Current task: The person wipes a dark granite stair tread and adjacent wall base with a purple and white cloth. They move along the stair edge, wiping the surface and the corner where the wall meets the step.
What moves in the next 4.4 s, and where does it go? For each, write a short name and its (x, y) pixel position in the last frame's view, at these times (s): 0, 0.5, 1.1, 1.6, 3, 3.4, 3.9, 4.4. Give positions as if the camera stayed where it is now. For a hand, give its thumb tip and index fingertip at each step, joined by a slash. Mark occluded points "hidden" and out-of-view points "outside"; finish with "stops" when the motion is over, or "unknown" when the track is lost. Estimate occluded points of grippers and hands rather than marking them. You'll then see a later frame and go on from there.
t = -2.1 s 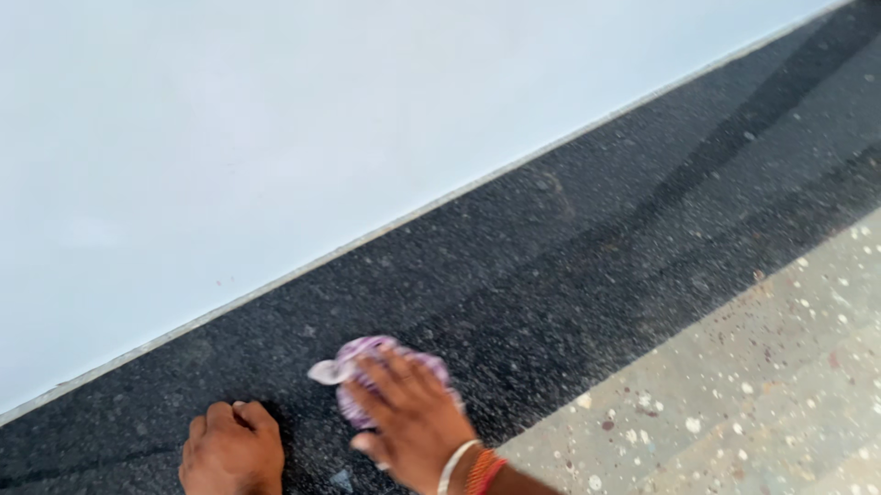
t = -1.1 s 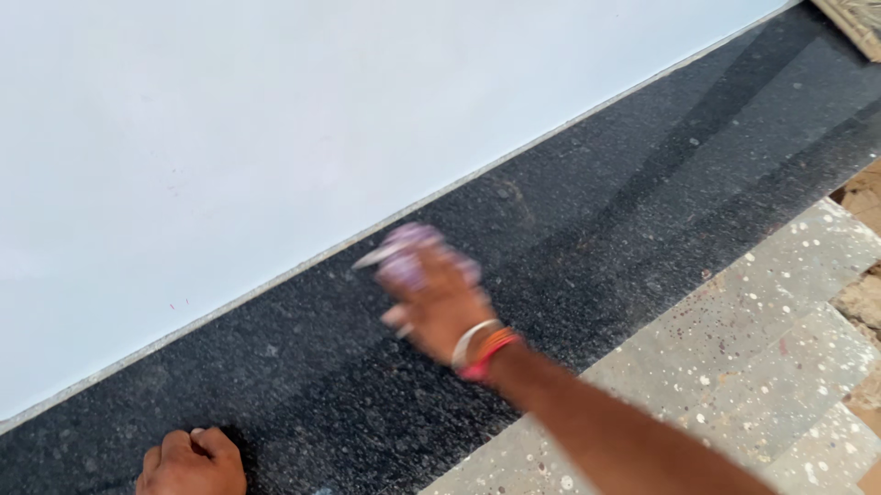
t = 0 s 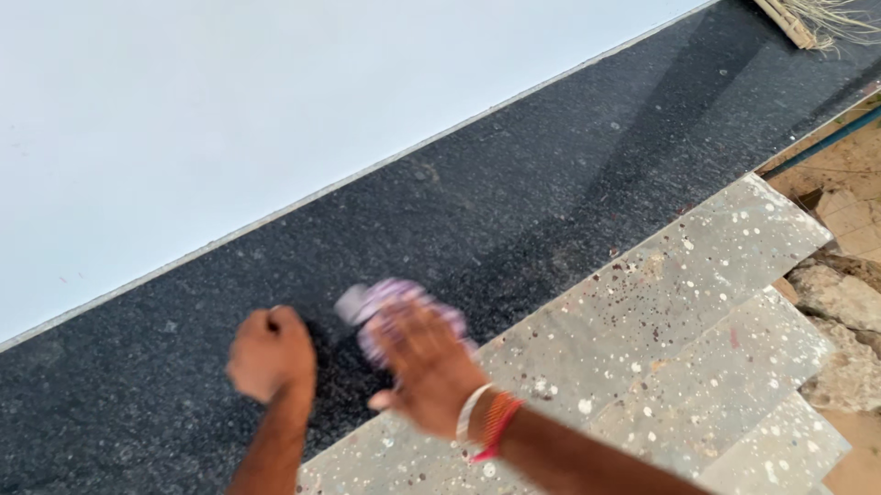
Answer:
purple and white cloth: (399, 311) (507, 220) (430, 187) (330, 207) (443, 229) (513, 251) (671, 267) (536, 308)
left hand: (277, 315)/(278, 329) (284, 282)/(278, 299) (289, 297)/(282, 316) (288, 300)/(283, 316) (285, 304)/(280, 320) (281, 306)/(276, 322) (279, 309)/(273, 326) (283, 302)/(279, 319)
right hand: (381, 389)/(387, 314) (466, 273)/(483, 219) (391, 233)/(394, 195) (324, 245)/(311, 215) (430, 266)/(442, 226) (500, 294)/(510, 245) (682, 283)/(687, 276) (588, 295)/(591, 293)

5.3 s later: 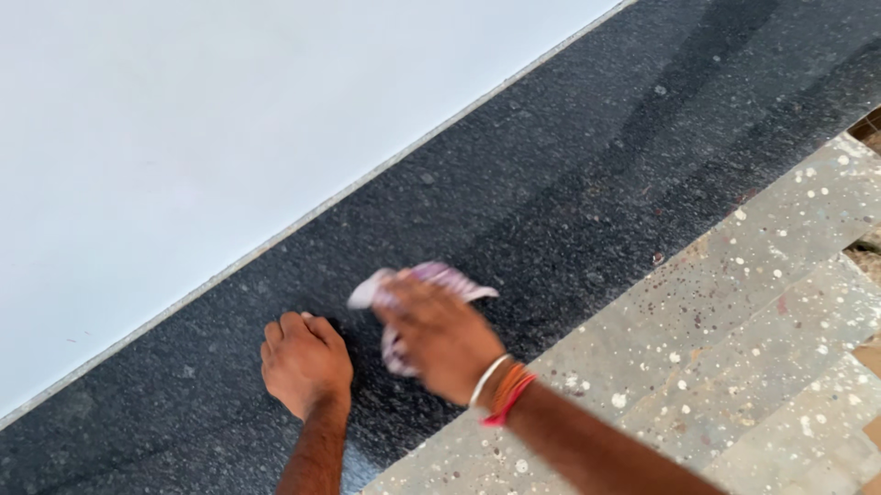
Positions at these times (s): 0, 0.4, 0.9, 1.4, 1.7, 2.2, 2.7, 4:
purple and white cloth: (420, 293) (522, 276) (643, 222) (373, 226) (504, 150) (238, 337) (492, 258) (564, 111)
left hand: (308, 317)/(304, 331) (308, 312)/(304, 327) (307, 313)/(303, 329) (309, 323)/(306, 341) (308, 317)/(302, 331) (201, 426)/(217, 412) (367, 392)/(350, 375) (361, 290)/(361, 316)
right hand: (415, 332)/(384, 297) (463, 329)/(456, 278) (593, 266)/(585, 223) (394, 255)/(365, 225) (473, 185)/(470, 146) (259, 420)/(236, 395) (469, 313)/(456, 266) (507, 159)/(545, 105)

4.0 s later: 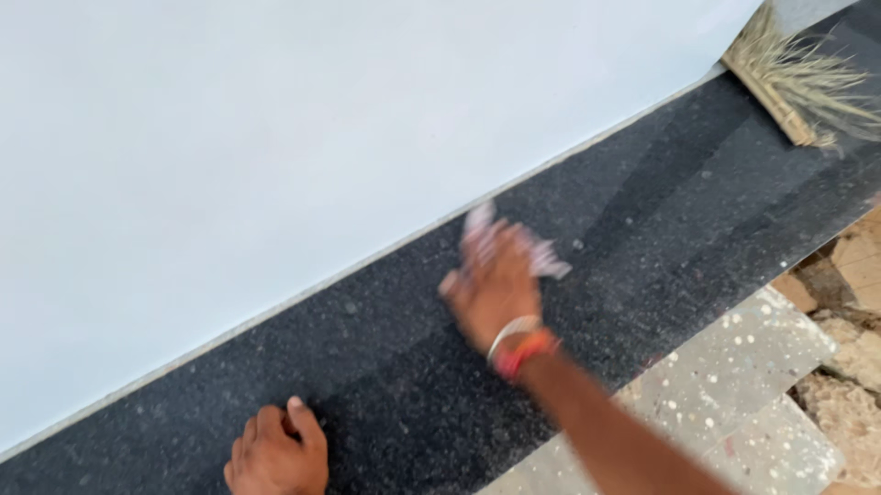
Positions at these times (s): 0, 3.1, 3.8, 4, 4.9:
purple and white cloth: (502, 245) (644, 275) (599, 229) (488, 239) (554, 176)
left hand: (295, 406)/(291, 435) (317, 360)/(319, 372) (426, 275)/(418, 288) (420, 282)/(413, 293) (408, 290)/(403, 303)
right hand: (448, 285)/(486, 237) (573, 334)/(591, 282) (555, 273)/(563, 238) (479, 291)/(461, 257) (506, 210)/(534, 170)

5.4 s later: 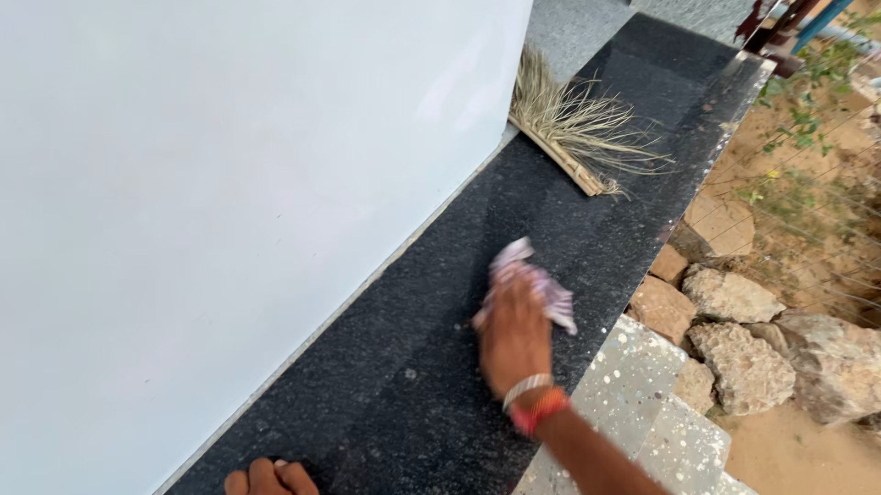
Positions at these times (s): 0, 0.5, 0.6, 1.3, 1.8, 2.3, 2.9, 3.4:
purple and white cloth: (530, 283) (502, 306) (576, 300) outside (673, 337) (312, 448) (389, 288) (522, 273)
left hand: (275, 467)/(282, 485) (276, 469)/(277, 488) (276, 468)/(277, 486) (273, 474)/(271, 485) (269, 476)/(262, 485) (267, 475)/(266, 486) (271, 478)/(270, 487) (258, 476)/(261, 493)
right hand: (476, 322)/(492, 279) (448, 342)/(483, 295) (525, 330)/(560, 292) outside (623, 350)/(618, 339) outside (397, 285)/(394, 274) (478, 314)/(490, 267)

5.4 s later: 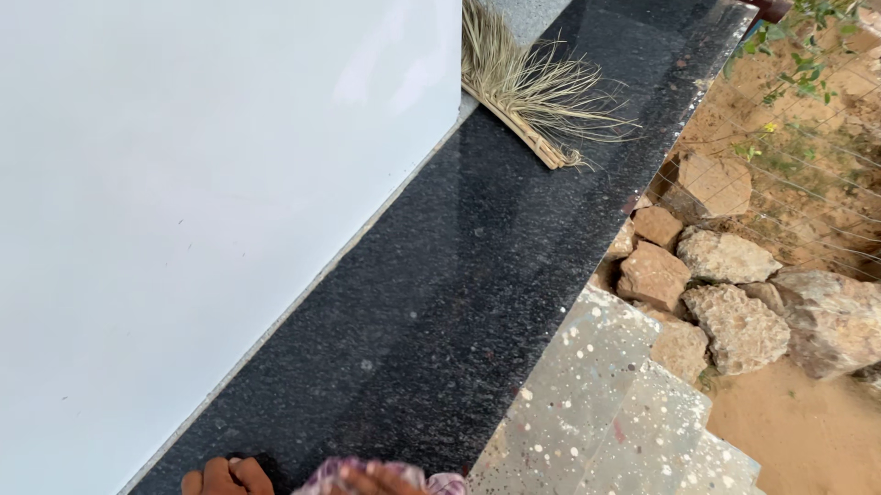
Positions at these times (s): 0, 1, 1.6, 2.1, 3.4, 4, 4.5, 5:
purple and white cloth: (374, 477) (401, 223) (531, 186) (511, 204) (538, 227) (502, 217) (509, 191) (398, 200)
dried palm leaf broom: (520, 83) (520, 83) (520, 83) (520, 83) (469, 7) outside stops
right hand: (431, 391)/(393, 349) (388, 267)/(371, 219) (533, 238)/(521, 193) (538, 259)/(507, 208) (536, 254)/(505, 230) (528, 246)/(498, 228) (537, 250)/(504, 197) (418, 242)/(381, 205)

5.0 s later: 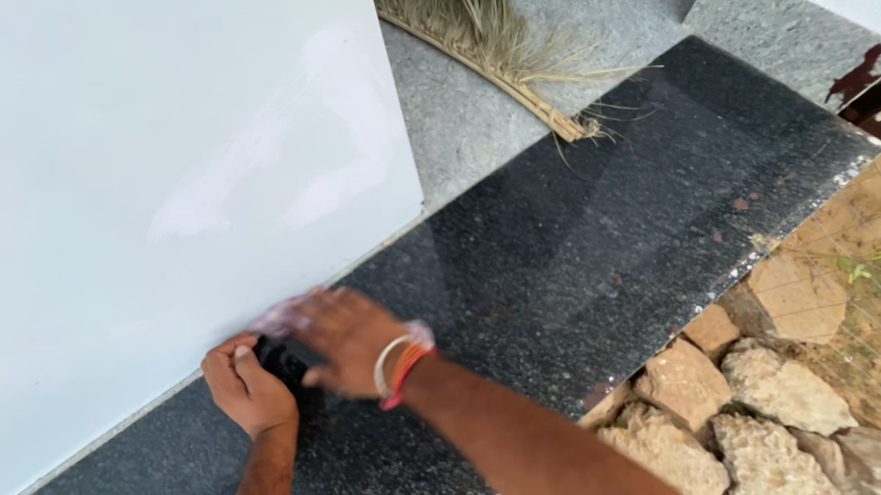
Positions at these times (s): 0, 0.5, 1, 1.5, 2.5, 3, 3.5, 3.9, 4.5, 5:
purple and white cloth: (310, 316) (424, 303) (583, 260) (549, 189) (452, 215) (412, 156) (394, 156) (458, 173) (518, 235) (498, 263)
left hand: (242, 352)/(249, 347) (285, 337)/(270, 339) (288, 341)/(269, 339) (283, 337)/(269, 338) (445, 267)/(420, 221) (451, 268)/(423, 221) (454, 269)/(423, 222) (451, 270)/(421, 224) (439, 270)/(419, 228) (439, 278)/(421, 234)
right hand: (311, 381)/(288, 318) (383, 369)/(431, 299) (510, 321)/(557, 262) (498, 243)/(531, 181) (447, 259)/(445, 210) (410, 194)/(402, 154) (402, 198)/(378, 154) (461, 209)/(446, 165) (513, 290)/(510, 230) (490, 319)/(491, 263)

